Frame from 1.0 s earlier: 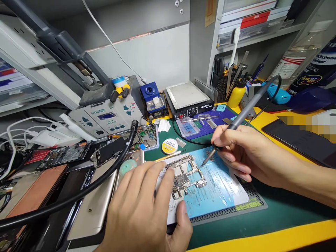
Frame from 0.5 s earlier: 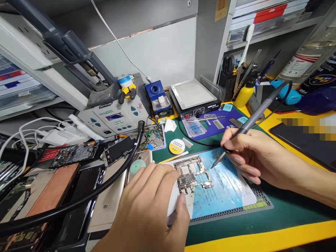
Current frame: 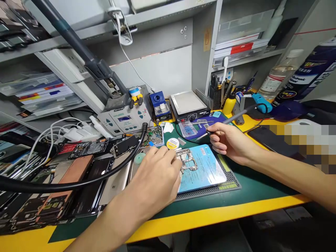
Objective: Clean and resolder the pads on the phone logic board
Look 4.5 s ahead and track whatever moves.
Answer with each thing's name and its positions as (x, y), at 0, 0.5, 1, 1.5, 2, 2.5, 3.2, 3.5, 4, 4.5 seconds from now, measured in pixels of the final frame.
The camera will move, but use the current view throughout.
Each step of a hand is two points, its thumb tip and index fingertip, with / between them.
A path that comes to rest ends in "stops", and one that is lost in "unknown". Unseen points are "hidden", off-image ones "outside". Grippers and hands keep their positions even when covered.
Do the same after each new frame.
left hand: (177, 169)/(177, 173) (188, 174)/(186, 178) (179, 167)/(182, 173) (171, 163)/(175, 166) (170, 166)/(170, 177) (170, 154)/(173, 160) (157, 166)/(164, 166) (154, 170)/(163, 168) (149, 173)/(158, 172) (149, 175)/(157, 173)

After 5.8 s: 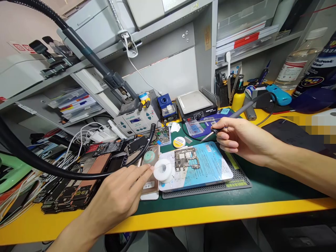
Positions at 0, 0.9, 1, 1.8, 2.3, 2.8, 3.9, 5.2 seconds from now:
grey soldering iron: (233, 117) (234, 117) (233, 117) (224, 123) (225, 122) (225, 122) (227, 120) (222, 124)
left hand: (139, 180)/(153, 172) (154, 167)/(155, 171) (154, 166)/(154, 172) (158, 161)/(151, 176) (152, 161)/(146, 175) (158, 169)/(157, 168) (177, 156)/(181, 159) (186, 156)/(189, 163)
right hand: (211, 127)/(227, 130) (209, 128)/(224, 132) (209, 128)/(226, 133) (208, 130)/(218, 132) (208, 131)/(219, 132) (209, 131)/(220, 133) (208, 131)/(218, 132) (207, 135)/(210, 136)

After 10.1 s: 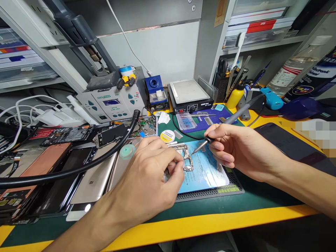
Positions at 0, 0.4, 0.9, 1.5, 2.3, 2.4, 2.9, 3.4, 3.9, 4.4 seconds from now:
left hand: (177, 161)/(182, 169) (178, 161)/(181, 171) (180, 161)/(183, 170) (179, 160)/(183, 169) (179, 161)/(181, 170) (179, 161)/(182, 170) (181, 160)/(183, 168) (176, 161)/(176, 165) (146, 163)/(149, 166) (117, 163)/(122, 167)
right hand: (207, 134)/(210, 135) (207, 134)/(210, 135) (209, 134)/(212, 135) (209, 136)/(211, 136) (209, 135)/(211, 136) (208, 135)/(210, 136) (202, 128)/(218, 141) (202, 126)/(217, 139) (204, 130)/(216, 137) (204, 129)/(220, 139)

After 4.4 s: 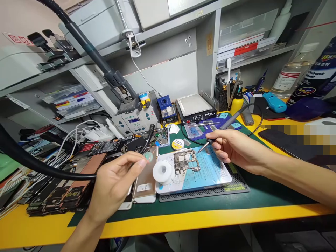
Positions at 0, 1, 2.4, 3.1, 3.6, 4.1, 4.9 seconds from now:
grey soldering iron: (226, 126) (227, 124) (222, 127) (219, 126) (213, 129) stops
white spool of solder wire: (163, 171) (163, 171) (163, 160) stops
phone logic board: (186, 162) (186, 162) (186, 162) (182, 161) stops
left hand: (143, 161)/(146, 165) (160, 162)/(159, 167) (167, 168)/(175, 148) (168, 164)/(180, 155) (169, 171)/(178, 162) (170, 174)/(179, 172) (172, 172)/(178, 170)
right hand: (205, 135)/(218, 142) (204, 135)/(216, 140) (203, 137)/(215, 141) (202, 137)/(213, 141) (200, 138)/(210, 141) (202, 136)/(204, 142) (203, 138)/(209, 144)

